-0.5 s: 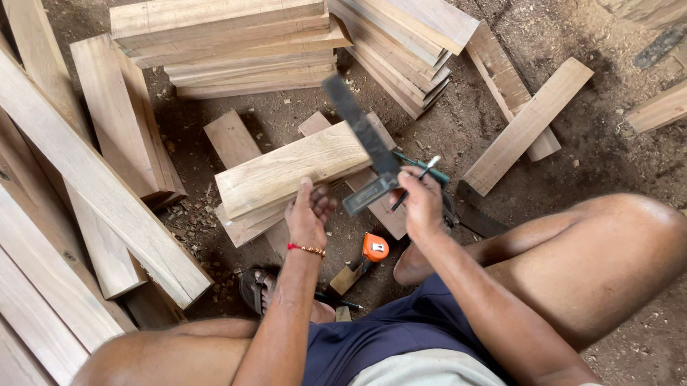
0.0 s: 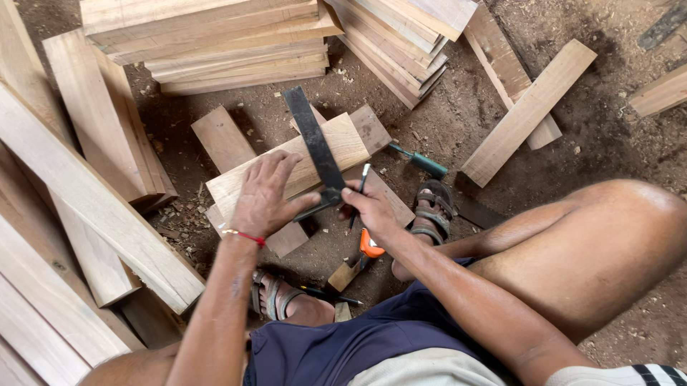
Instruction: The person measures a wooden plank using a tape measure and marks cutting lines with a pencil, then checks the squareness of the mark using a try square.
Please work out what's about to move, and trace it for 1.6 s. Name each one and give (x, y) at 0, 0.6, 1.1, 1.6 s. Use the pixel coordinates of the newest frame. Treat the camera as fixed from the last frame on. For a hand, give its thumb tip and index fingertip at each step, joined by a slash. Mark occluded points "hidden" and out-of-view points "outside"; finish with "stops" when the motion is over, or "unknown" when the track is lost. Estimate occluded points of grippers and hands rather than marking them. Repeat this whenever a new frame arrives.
black metal try square: (318, 150) (297, 151) stops
black and white marking pen: (360, 194) (344, 196) (376, 209) (373, 215)
left hand: (317, 199)/(295, 157) (303, 220)/(311, 174) stops
right hand: (344, 191)/(336, 191) (332, 187)/(323, 192) (371, 204)/(358, 215) (357, 217)/(355, 217)

